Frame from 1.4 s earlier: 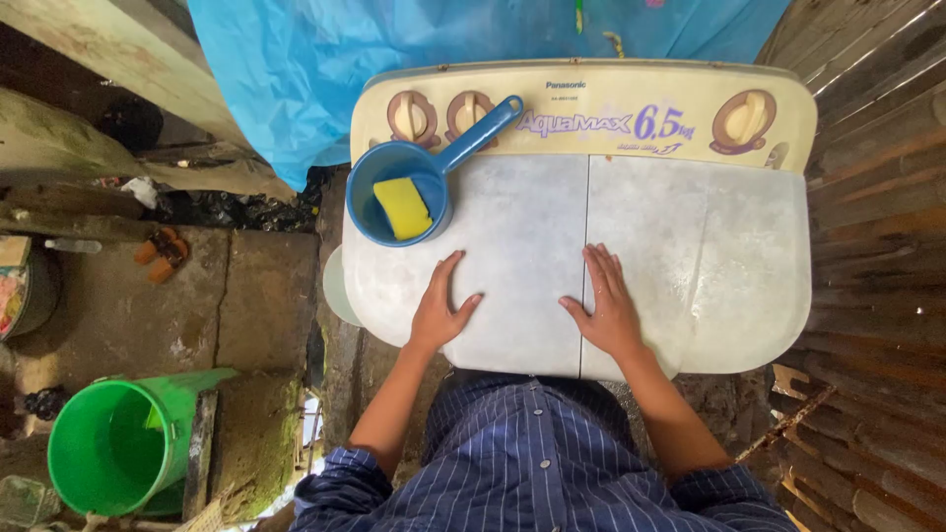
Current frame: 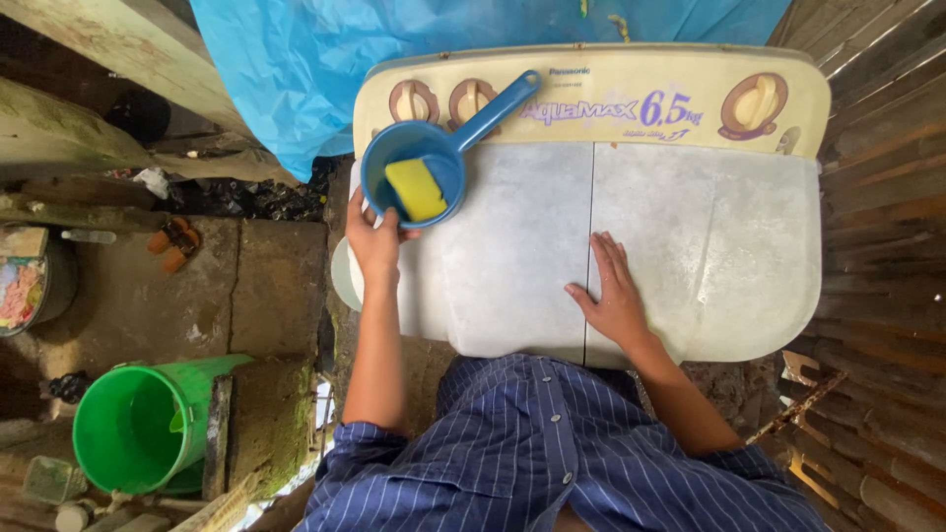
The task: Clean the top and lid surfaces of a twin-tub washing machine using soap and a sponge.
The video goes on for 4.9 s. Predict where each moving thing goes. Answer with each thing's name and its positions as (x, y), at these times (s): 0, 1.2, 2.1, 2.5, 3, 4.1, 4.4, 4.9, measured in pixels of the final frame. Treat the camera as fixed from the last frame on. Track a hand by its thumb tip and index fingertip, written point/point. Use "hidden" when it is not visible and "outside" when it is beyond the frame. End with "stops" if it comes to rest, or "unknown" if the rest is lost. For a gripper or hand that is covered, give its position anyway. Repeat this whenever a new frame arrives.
blue plastic water dipper: (417, 171) (546, 152) (699, 178) (768, 102) stops
yellow sponge: (415, 189) (525, 163) (671, 172) (663, 194) stops
left hand: (392, 212)/(364, 185) (514, 181)/(493, 147) (659, 183)/(650, 144) (560, 188)/(552, 147) (552, 197)/(543, 157) stops
right hand: (566, 285)/(593, 234) (514, 182)/(546, 134) (661, 191)/(700, 159) (690, 130)/(697, 129) (604, 6)/outside outside outside outside

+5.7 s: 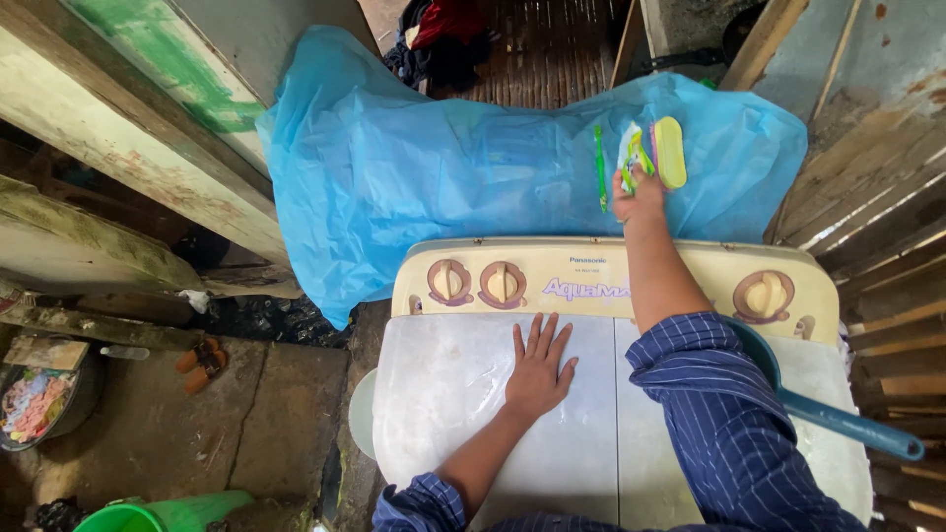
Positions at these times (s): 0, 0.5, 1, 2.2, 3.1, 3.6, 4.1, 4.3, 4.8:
green Surf detergent sachet: (636, 157) (683, 171) (784, 315) (744, 391) (750, 371) (733, 373) (721, 365) (718, 360) (723, 379)
right hand: (638, 163)/(639, 158) (698, 167)/(680, 168) (810, 314)/(786, 288) (770, 387)/(782, 369) (761, 356)/(782, 350) (744, 367)/(757, 344) (735, 366)/(742, 354) (729, 359)/(750, 353) (726, 365)/(745, 356)

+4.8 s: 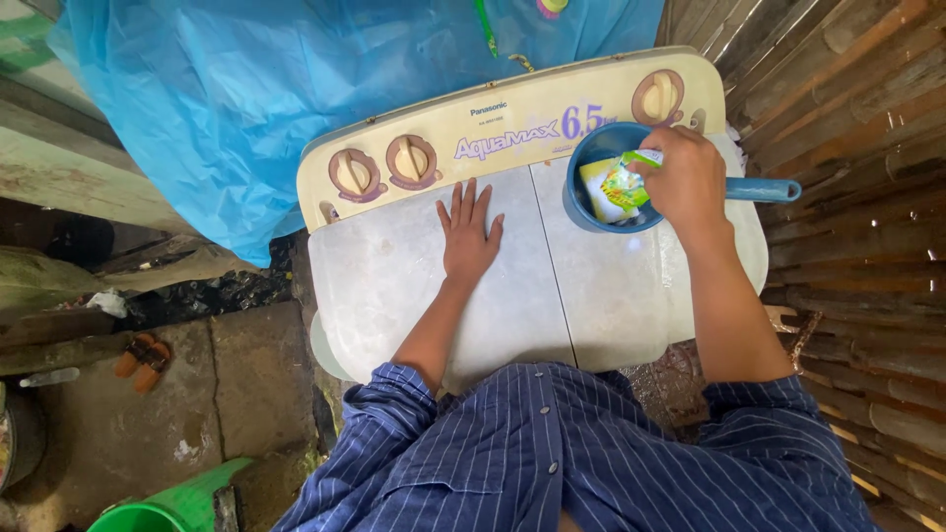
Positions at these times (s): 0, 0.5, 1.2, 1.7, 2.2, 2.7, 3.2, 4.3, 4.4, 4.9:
green Surf detergent sachet: (631, 179) (633, 173) (630, 173) (629, 162) (613, 174) (631, 165) (624, 151) stops
right hand: (631, 165)/(644, 150) (649, 163)/(638, 147) (654, 166)/(638, 143) (645, 150)/(647, 138) (623, 157)/(641, 145) (642, 154)/(640, 139) (637, 140)/(647, 132) (627, 152)/(647, 143) stops

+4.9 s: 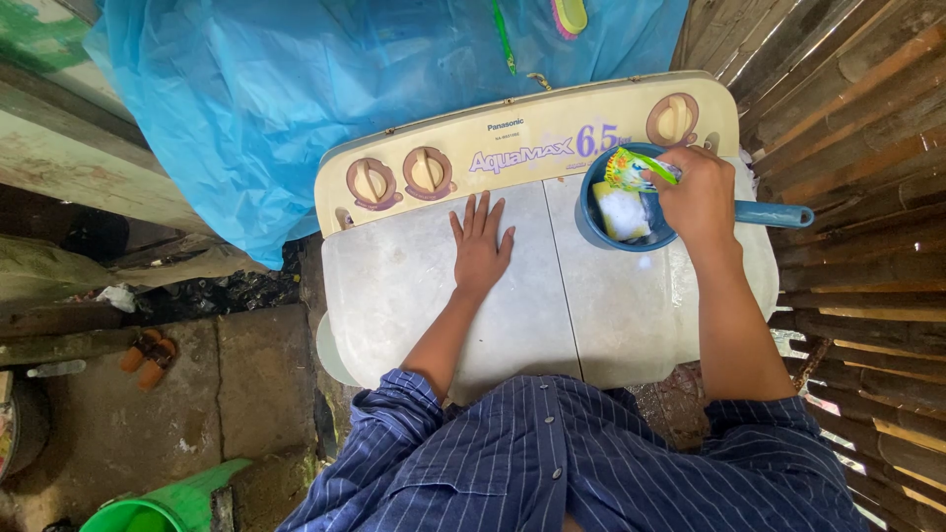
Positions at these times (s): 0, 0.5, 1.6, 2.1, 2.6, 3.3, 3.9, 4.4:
green Surf detergent sachet: (639, 171) (642, 174) (640, 172) (645, 169) (635, 149) (560, 9) outside outside
right hand: (647, 172)/(659, 160) (650, 177)/(658, 161) (644, 178)/(662, 167) (644, 169)/(661, 151) (649, 143)/(654, 125) (576, 4)/outside outside outside

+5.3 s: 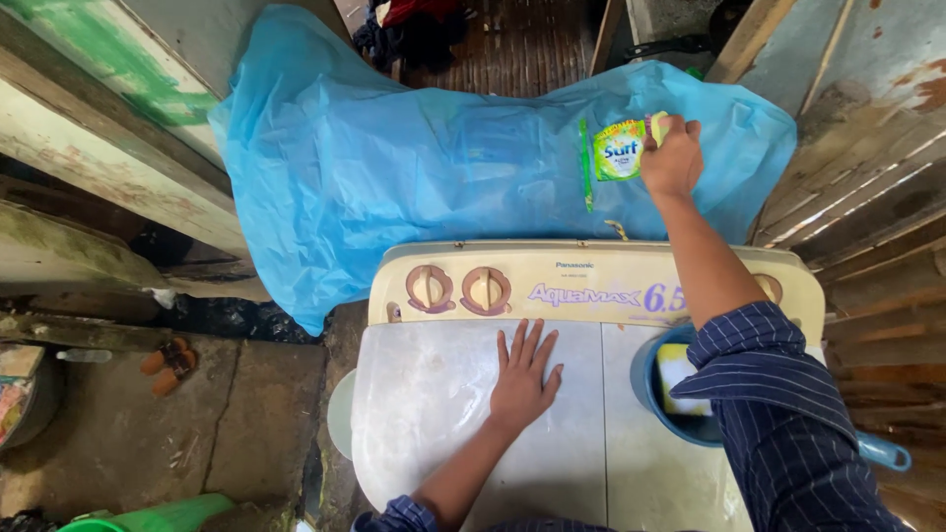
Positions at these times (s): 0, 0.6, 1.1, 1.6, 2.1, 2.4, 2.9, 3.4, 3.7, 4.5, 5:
blue plastic water dipper: (683, 387) (683, 387) (683, 387) (683, 387) (683, 387) (683, 387) (683, 387) (683, 387) (683, 387) (683, 387) (754, 372)
yellow and pink scrub brush: (661, 130) (675, 164) stops
left hand: (559, 369)/(552, 332) (548, 359)/(545, 324) (450, 406)/(452, 380) (392, 402)/(356, 383) (390, 397)/(353, 378) (389, 397)/(354, 377) (395, 403)/(362, 382) (403, 406)/(373, 382) (407, 407)/(376, 382) (399, 408)/(369, 382) (399, 411)/(369, 384)
right hand: (647, 141)/(665, 121) (576, 189)/(583, 167) (449, 295)/(443, 275) (399, 396)/(393, 361) (392, 389)/(386, 357) (395, 389)/(390, 357) (400, 393)/(393, 361) (405, 399)/(403, 363) (415, 401)/(413, 362) (562, 361)/(576, 333) (856, 398)/(888, 406)

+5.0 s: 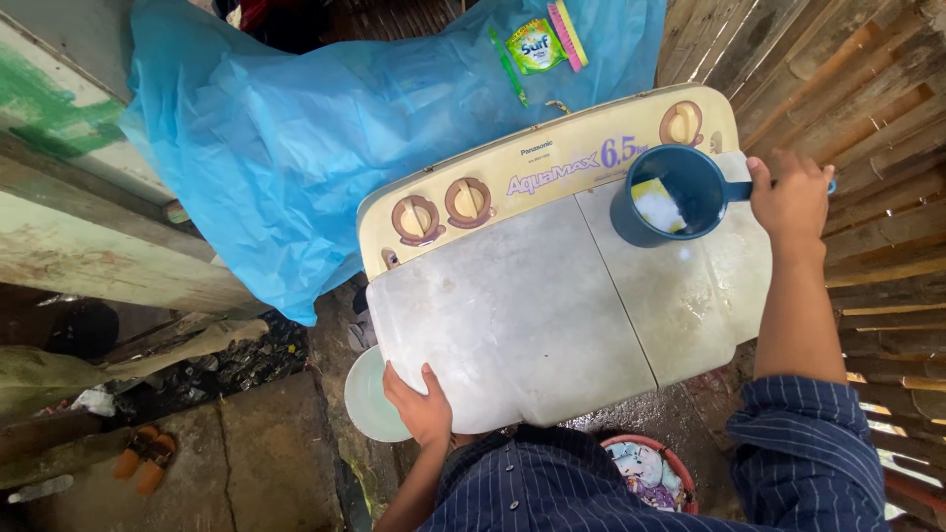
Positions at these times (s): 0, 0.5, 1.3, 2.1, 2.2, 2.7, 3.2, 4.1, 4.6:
blue plastic water dipper: (677, 194) (675, 187) (673, 186) (618, 177) (584, 177) (483, 201) (380, 248) (217, 395) (213, 408)
yellow sponge: (658, 205) (656, 201) (653, 200) (601, 196) (568, 196) (473, 222) (380, 267) (242, 389) (239, 400)
left hand: (425, 367)/(385, 361) (427, 366)/(386, 360) (399, 295)/(365, 299) (398, 299)/(361, 307) (396, 301)/(360, 310) (387, 321)/(358, 327) (384, 342)/(369, 339) (193, 449)/(188, 422) (192, 440)/(188, 421)
right hand: (750, 160)/(771, 157) (739, 183)/(760, 200) (736, 184)/(755, 194) (678, 204)/(698, 185) (646, 199)/(662, 177) (554, 199)/(560, 175) (457, 232)/(459, 203) (305, 367)/(301, 345) (295, 394)/(291, 368)

